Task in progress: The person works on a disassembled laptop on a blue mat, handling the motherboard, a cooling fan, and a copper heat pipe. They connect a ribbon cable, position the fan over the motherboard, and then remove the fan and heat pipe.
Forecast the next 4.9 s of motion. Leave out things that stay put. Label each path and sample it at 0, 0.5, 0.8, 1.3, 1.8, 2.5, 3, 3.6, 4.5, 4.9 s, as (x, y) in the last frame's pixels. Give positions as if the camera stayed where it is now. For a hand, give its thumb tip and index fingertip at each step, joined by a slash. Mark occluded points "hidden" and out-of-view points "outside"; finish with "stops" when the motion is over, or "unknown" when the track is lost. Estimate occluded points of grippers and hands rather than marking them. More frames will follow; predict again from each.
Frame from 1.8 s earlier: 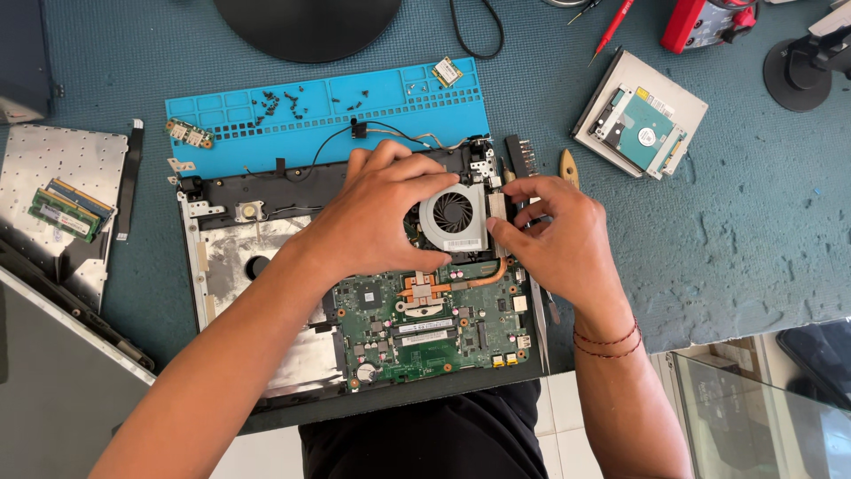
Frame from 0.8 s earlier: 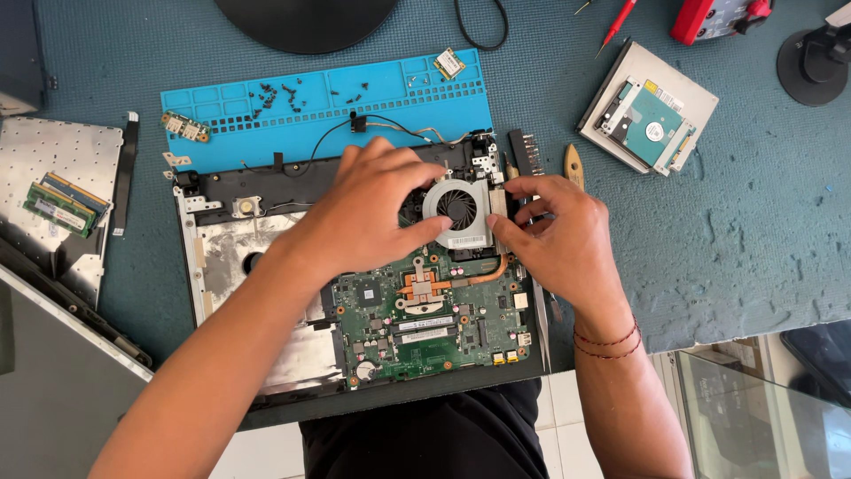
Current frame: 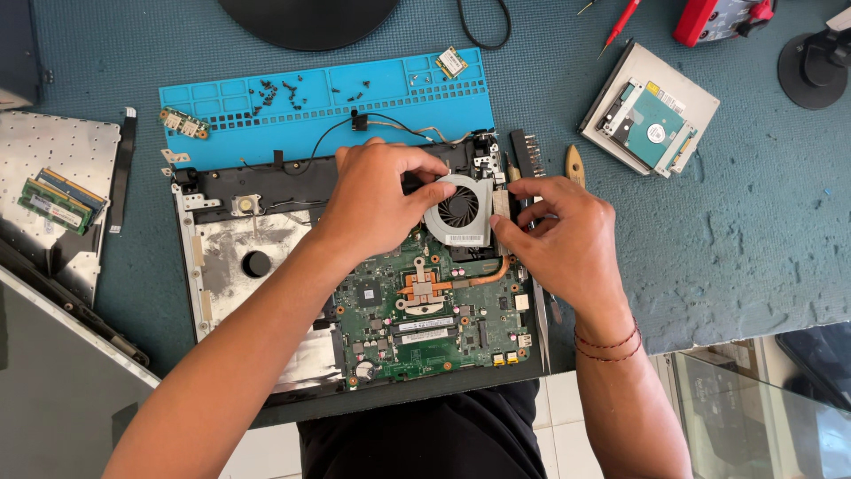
silver cooling fan: (459, 210) (441, 195) (396, 194) (436, 336) (423, 244) (449, 216) (460, 222) (465, 224) stops
left hand: (449, 188)/(449, 173) (417, 165)/(427, 168) (361, 173)/(377, 164) (410, 392)/(411, 389) (400, 227)/(405, 203) (435, 193)/(450, 179) (446, 199)/(458, 188) (458, 233)/(461, 177) (457, 271)/(453, 221) (455, 267)/(450, 229)
right hand: (497, 219)/(516, 190) (499, 218)/(518, 189) (501, 217)/(519, 189) (500, 220)/(509, 195) (503, 220)/(517, 190) (496, 220)/(517, 190) (498, 219)/(518, 188) (500, 221)/(519, 191) (500, 223)/(516, 192) (514, 226)/(515, 193)

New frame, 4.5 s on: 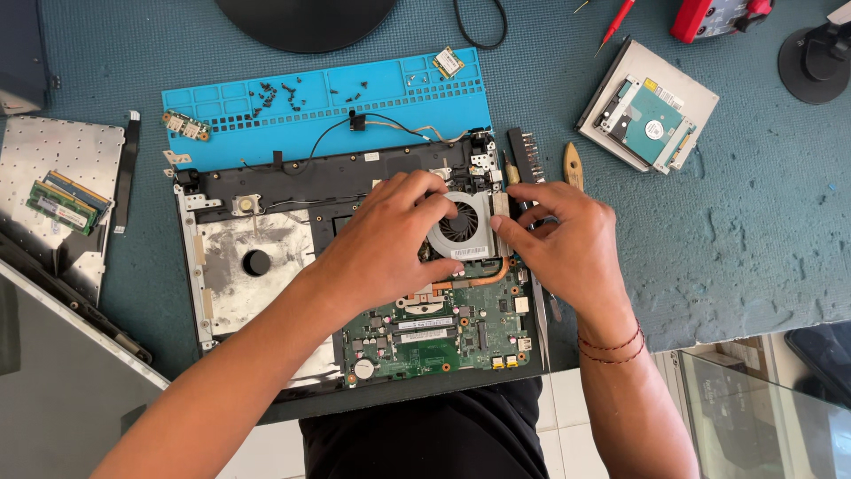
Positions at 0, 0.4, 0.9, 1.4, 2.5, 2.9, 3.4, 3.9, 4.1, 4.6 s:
left hand: (454, 268)/(449, 218) (452, 264)/(446, 226) (457, 266)/(425, 241) (458, 267)/(435, 233) (458, 269)/(407, 249) (461, 273)/(411, 246) (459, 272)/(414, 242) (457, 279)/(437, 223) (448, 265)/(443, 209) (454, 266)/(454, 202)
right hand: (496, 220)/(512, 189) (510, 223)/(511, 189) (516, 226)/(523, 201) (515, 230)/(524, 202) (514, 247)/(513, 204) (523, 247)/(519, 204) (523, 245)/(518, 204) (530, 256)/(522, 203) stops

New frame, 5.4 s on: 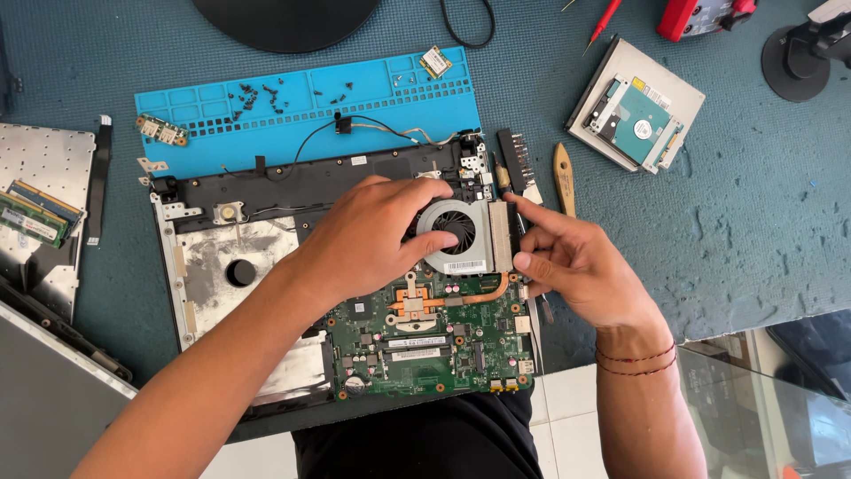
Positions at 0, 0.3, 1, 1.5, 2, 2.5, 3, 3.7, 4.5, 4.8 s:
left hand: (450, 239)/(451, 194) (436, 210)/(453, 188) (449, 288)/(456, 197) (445, 287)/(458, 197) (446, 286)/(457, 201) (454, 288)/(459, 197) (446, 286)/(457, 199) (445, 289)/(460, 200) (444, 289)/(452, 199) (452, 287)/(454, 201)

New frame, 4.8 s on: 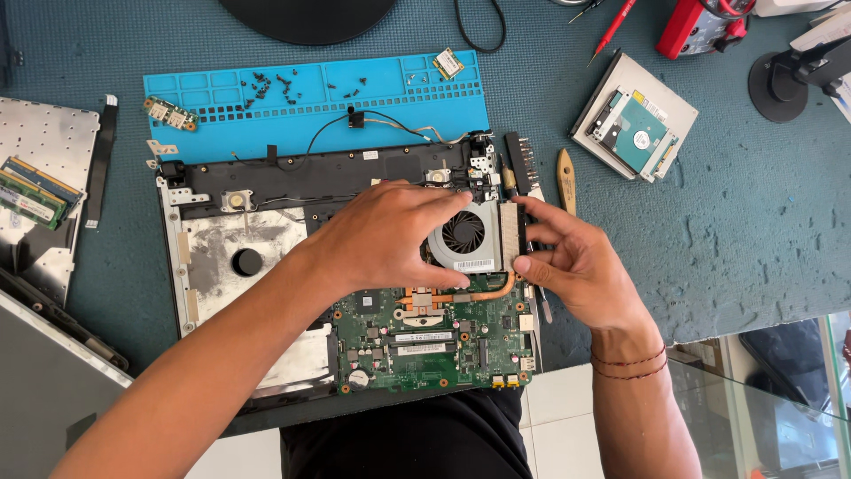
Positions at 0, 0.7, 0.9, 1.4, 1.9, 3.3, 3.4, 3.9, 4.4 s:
left hand: (463, 282)/(466, 198) (443, 222)/(457, 177) (428, 252)/(429, 190) (434, 251)/(430, 216) (432, 242)/(426, 205) (388, 239)/(402, 217) (394, 241)/(404, 216) (371, 329)/(326, 280) (369, 331)/(340, 309)
right hand: (515, 265)/(515, 198) (489, 263)/(505, 194) (483, 260)/(497, 185) (495, 262)/(497, 200) (480, 254)/(492, 195) (469, 282)/(443, 236) (464, 286)/(442, 236) (503, 262)/(509, 216) (493, 251)/(508, 221)

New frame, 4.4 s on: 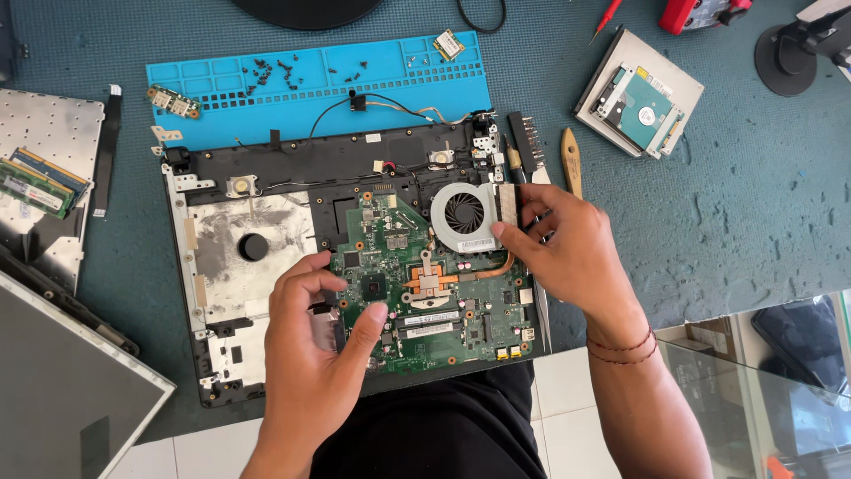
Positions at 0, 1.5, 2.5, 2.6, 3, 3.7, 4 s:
left hand: (375, 308)/(346, 288) (349, 249)/(327, 234) (454, 188)/(458, 181) (457, 189)/(462, 171) (455, 230)/(450, 174) (461, 254)/(454, 174) (457, 250)/(453, 168)
right hand: (497, 229)/(512, 200) (512, 215)/(511, 195) (519, 209)/(515, 189) (519, 212)/(518, 187) (518, 262)/(520, 182) (522, 266)/(515, 235) (520, 262)/(512, 231)

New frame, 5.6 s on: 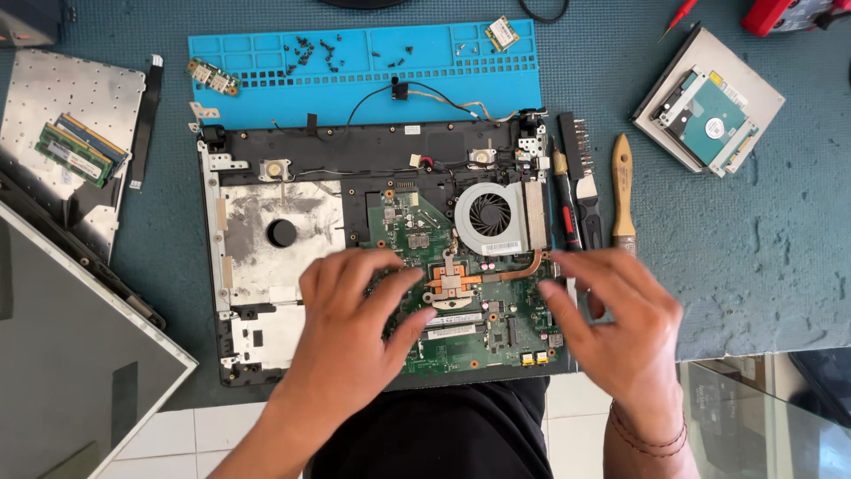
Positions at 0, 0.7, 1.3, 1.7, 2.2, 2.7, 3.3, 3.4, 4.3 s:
silver cooling fan: (491, 218) (491, 218) (491, 218) (491, 222) (489, 221) (512, 176) (643, 240) (641, 241) (669, 247)
left hand: (431, 311)/(416, 274) (436, 303)/(421, 301) (432, 298)/(420, 302) (457, 321)/(443, 283) (461, 304)/(426, 309) (457, 299)/(423, 310) (502, 327)/(479, 322) (536, 343)/(514, 324) (569, 169)/(574, 173)
right hand: (542, 285)/(553, 259) (475, 295)/(480, 273) (470, 295)/(478, 270) (499, 265)/(471, 200) (494, 259)/(465, 185) (497, 212)/(526, 128) (606, 249)/(677, 207) (604, 249)/(667, 212) (557, 195)/(568, 189)

